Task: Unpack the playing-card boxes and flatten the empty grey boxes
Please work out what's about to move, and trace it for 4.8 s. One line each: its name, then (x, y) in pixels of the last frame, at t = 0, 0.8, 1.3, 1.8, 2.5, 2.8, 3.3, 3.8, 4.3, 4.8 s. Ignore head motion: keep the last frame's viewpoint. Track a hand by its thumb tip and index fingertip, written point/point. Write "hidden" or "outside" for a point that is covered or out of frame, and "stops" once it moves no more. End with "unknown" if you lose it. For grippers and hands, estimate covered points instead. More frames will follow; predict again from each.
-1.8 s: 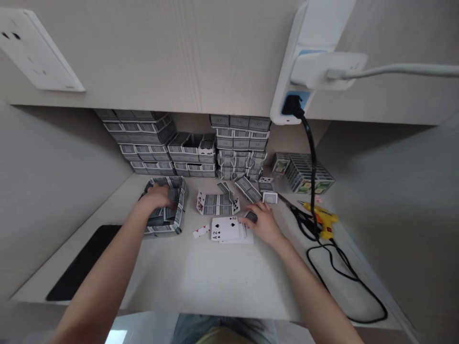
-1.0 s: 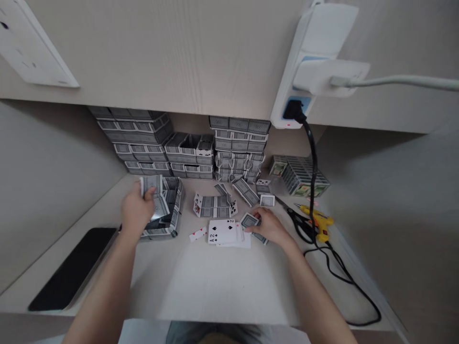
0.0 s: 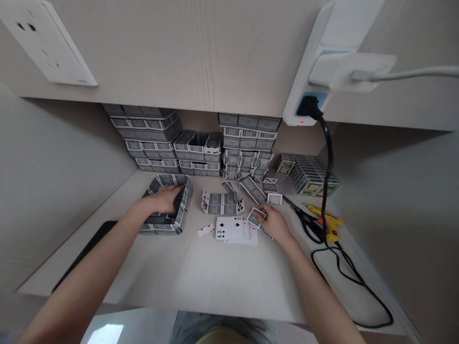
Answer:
grey tray made of playing cards: (166, 204) (196, 228) (193, 224) (194, 224) (193, 225) (193, 225) (193, 225) (198, 229) (185, 232) (183, 230)
flattened grey card box: hidden hidden hidden hidden (182, 195) (183, 193) (163, 193) (174, 195) (174, 195) (177, 202)
left hand: (172, 209)/(182, 187) (199, 198)/(192, 206) (176, 185)/(170, 188) (198, 233)/(199, 209) (183, 194)/(184, 189) (181, 193)/(185, 175) (182, 206)/(183, 201) (188, 237)/(204, 227) (185, 227)/(185, 227) (172, 198)/(176, 197)

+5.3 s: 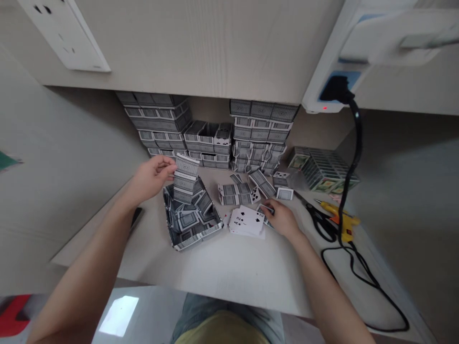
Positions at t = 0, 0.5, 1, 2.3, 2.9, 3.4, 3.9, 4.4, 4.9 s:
grey tray made of playing cards: (192, 216) (192, 216) (194, 222) (179, 206) stops
grey-backed playing card: (266, 210) (266, 210) (266, 210) (261, 220) (268, 212) (266, 214) hidden hidden hidden
single grey playing card with white border: hidden hidden hidden hidden (223, 200) (193, 205) (175, 192) (237, 191) (263, 203)
long strip of grey cards: hidden (205, 193) (205, 193) (205, 193) (205, 193) (205, 193) (205, 193) (202, 189) (175, 173)
flattened grey card box: (186, 178) (179, 193) (179, 193) (179, 193) (179, 193) (179, 193) (179, 193) (179, 193) hidden
left hand: (179, 168)/(177, 166) (190, 234)/(201, 223) (188, 233)/(213, 223) (249, 226)/(245, 218) (218, 199)/(217, 205) (192, 202)/(185, 199) (173, 189)/(169, 180) (202, 204)/(193, 184) (180, 188)/(167, 169)
right hand: (264, 208)/(264, 206) (264, 208)/(264, 206) (264, 209)/(264, 206) (269, 210)/(266, 211) (268, 200)/(267, 204) (274, 196)/(269, 207) (194, 184)/(191, 197) (239, 191)/(238, 197) (267, 202)/(261, 200)

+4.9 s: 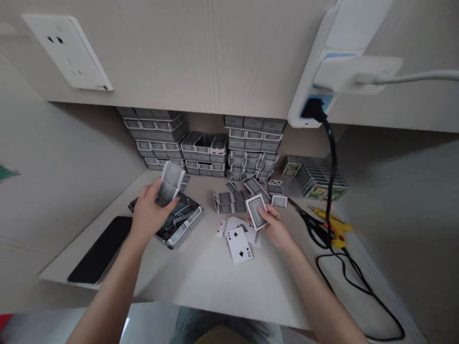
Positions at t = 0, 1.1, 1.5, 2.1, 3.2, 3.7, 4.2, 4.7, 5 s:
single grey playing card with white border: (257, 211) (261, 210) (263, 208) (268, 206) (256, 217) (253, 227) (254, 231) (253, 219) (253, 218)
long strip of grey cards: (171, 183) (235, 210) (238, 207) (244, 196) (220, 197) (224, 202) stops
left hand: (176, 197)/(163, 179) (187, 186)/(186, 183) (174, 188)/(187, 184) (248, 216)/(246, 199) (228, 193)/(228, 191) (235, 198)/(235, 197) (238, 201)/(238, 202) (231, 197)/(231, 197) (234, 200)/(237, 203)
right hand: (260, 210)/(255, 208) (264, 210)/(262, 210) (267, 208)/(263, 207) (271, 205)/(267, 201) (258, 212)/(254, 213) (253, 217)/(247, 221) (251, 219)/(246, 221) (253, 221)/(249, 226) (253, 221)/(250, 227)

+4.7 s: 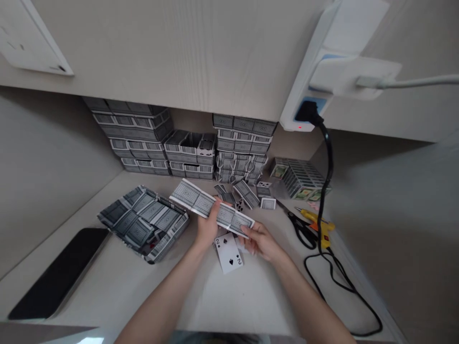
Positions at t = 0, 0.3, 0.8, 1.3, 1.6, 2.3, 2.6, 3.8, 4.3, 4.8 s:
single grey playing card with white border: (243, 226) (244, 225) (244, 226) (243, 226) (243, 223) (223, 239) (211, 252) hidden hidden hidden
long strip of grey cards: (212, 208) (214, 209) (215, 211) (215, 211) (213, 207) (211, 211) (213, 221) (194, 204) (193, 203) (198, 206)
two of spades card: (229, 253) (229, 253) (229, 253) (229, 253) (229, 253) (239, 240) (263, 229) (246, 218) (242, 223) (238, 232)
left hand: (220, 203)/(220, 202) (224, 206)/(226, 209) (225, 207)/(227, 211) (227, 206)/(228, 207) (223, 204)/(224, 199) (212, 198)/(217, 195) (220, 202)/(220, 199) (213, 205)/(214, 192) (206, 198)/(209, 196) (206, 198)/(213, 199)
right hand: (243, 228)/(239, 233) (243, 228)/(241, 234) (243, 228)/(238, 233) (242, 228)/(239, 235) (237, 232)/(235, 232) (241, 228)/(243, 230) (268, 208)/(258, 218) (250, 224)/(250, 211) (249, 224)/(244, 221) (243, 228)/(232, 225)

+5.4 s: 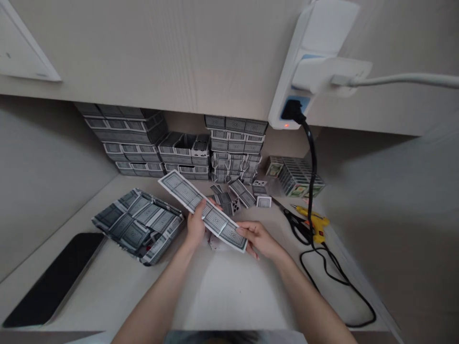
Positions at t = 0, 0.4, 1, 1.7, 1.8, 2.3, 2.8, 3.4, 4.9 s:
long strip of grey cards: (201, 208) (202, 209) (197, 206) (202, 207) (203, 207) (213, 200) (216, 205) (220, 211) (234, 236)
two of spades card: (235, 237) (234, 234) (235, 224) (237, 226) (237, 226) (246, 210) (243, 208) (245, 210) hidden
left hand: (206, 202)/(213, 204) (209, 202)/(215, 206) (204, 202)/(209, 203) (213, 204)/(218, 208) (212, 204)/(217, 206) (206, 200)/(205, 197) (218, 207)/(216, 203) (226, 212)/(226, 208) (228, 211)/(222, 198)
right hand: (238, 230)/(227, 230) (236, 226)/(227, 226) (237, 226)/(234, 232) (236, 226)/(234, 234) (236, 227)/(234, 233) (247, 214)/(246, 222) (247, 214)/(255, 203) (245, 216)/(251, 200) (243, 224)/(231, 219)

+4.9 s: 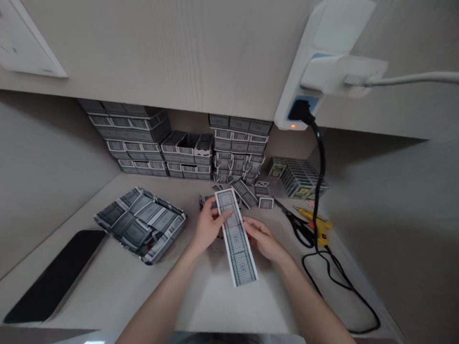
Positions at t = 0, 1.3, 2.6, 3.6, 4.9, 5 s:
long strip of grey cards: (236, 237) (245, 255) (246, 263) (244, 270) (216, 208) (216, 208)
left hand: (230, 211)/(224, 198) (237, 219)/(237, 219) (240, 222)/(233, 234) (241, 222)/(234, 234) (210, 200)/(209, 188) (210, 200)/(209, 189)
right hand: (245, 225)/(234, 220) (242, 224)/(241, 224) (245, 221)/(243, 229) (242, 222)/(241, 231) (247, 218)/(238, 214) (245, 222)/(238, 211)

